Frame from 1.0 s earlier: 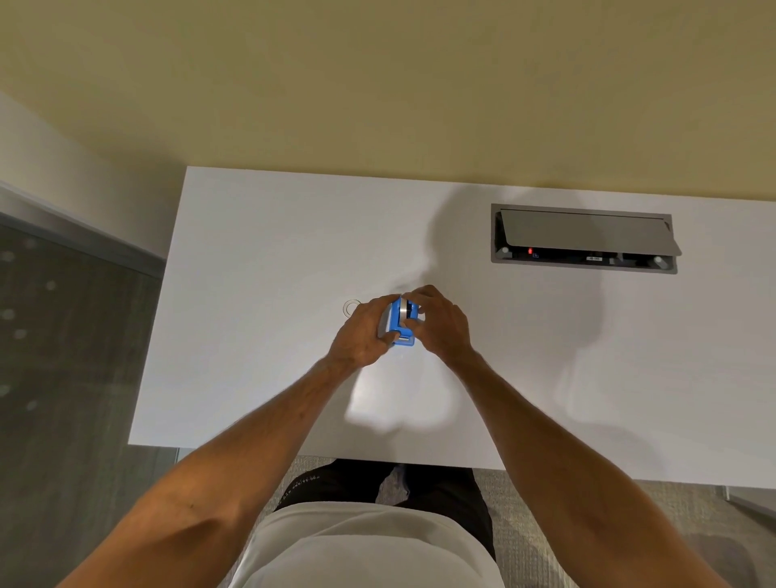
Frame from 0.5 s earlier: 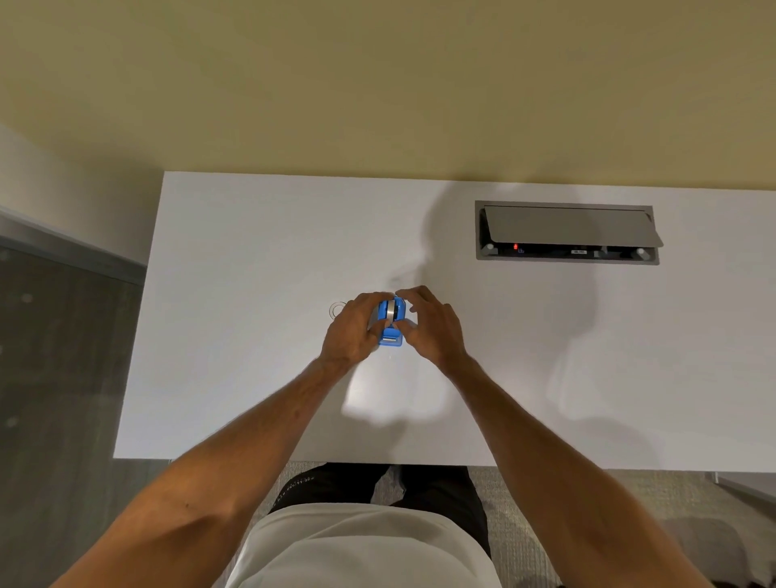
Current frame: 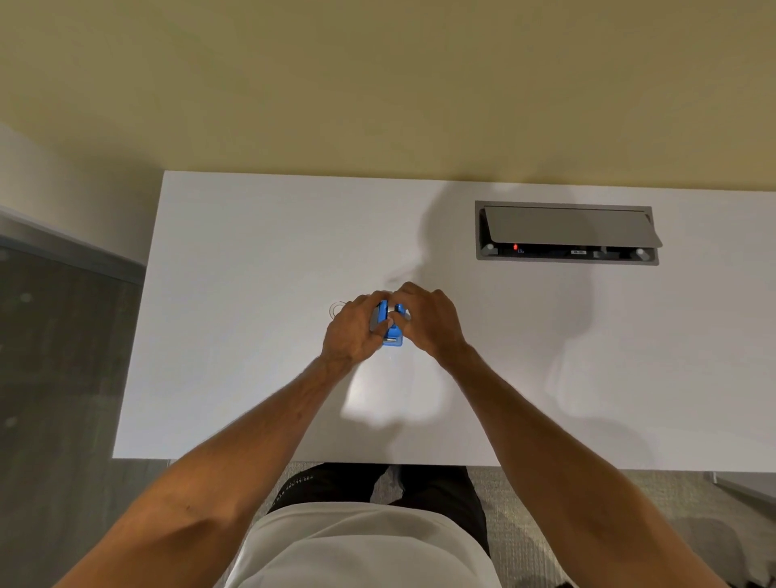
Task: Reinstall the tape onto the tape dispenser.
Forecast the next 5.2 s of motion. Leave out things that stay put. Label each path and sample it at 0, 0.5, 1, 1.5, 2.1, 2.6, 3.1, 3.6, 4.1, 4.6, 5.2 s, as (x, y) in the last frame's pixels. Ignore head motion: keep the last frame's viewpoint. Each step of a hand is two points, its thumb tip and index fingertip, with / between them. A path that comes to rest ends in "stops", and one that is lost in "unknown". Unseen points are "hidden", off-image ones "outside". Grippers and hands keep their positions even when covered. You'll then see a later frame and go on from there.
left hand: (394, 316)/(388, 298) (390, 319)/(387, 300) (390, 317)/(387, 298) (387, 319)/(387, 298) (373, 317)/(388, 300) (373, 319)/(385, 300) (370, 325)/(386, 301) (370, 325)/(386, 300) (386, 345)/(385, 296) (395, 339)/(379, 294) (392, 341)/(378, 295)
right hand: (390, 308)/(397, 301) (389, 311)/(394, 299) (392, 318)/(398, 306) (394, 312)/(399, 304) (389, 308)/(393, 332) (383, 324)/(396, 331) (386, 326)/(392, 329) (381, 328)/(389, 331) (387, 328)/(392, 330) (386, 338)/(388, 342) (389, 349)/(391, 356)

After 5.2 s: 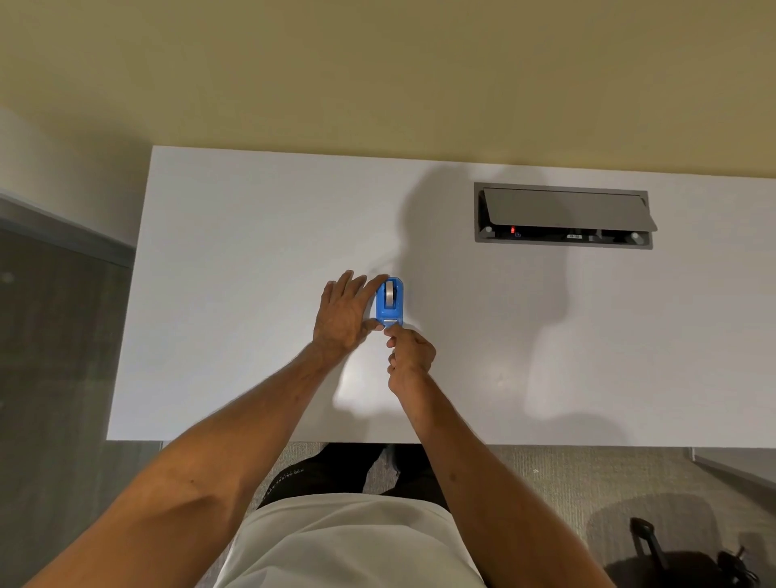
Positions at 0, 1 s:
left hand: (391, 322)/(377, 276) (364, 328)/(379, 276)

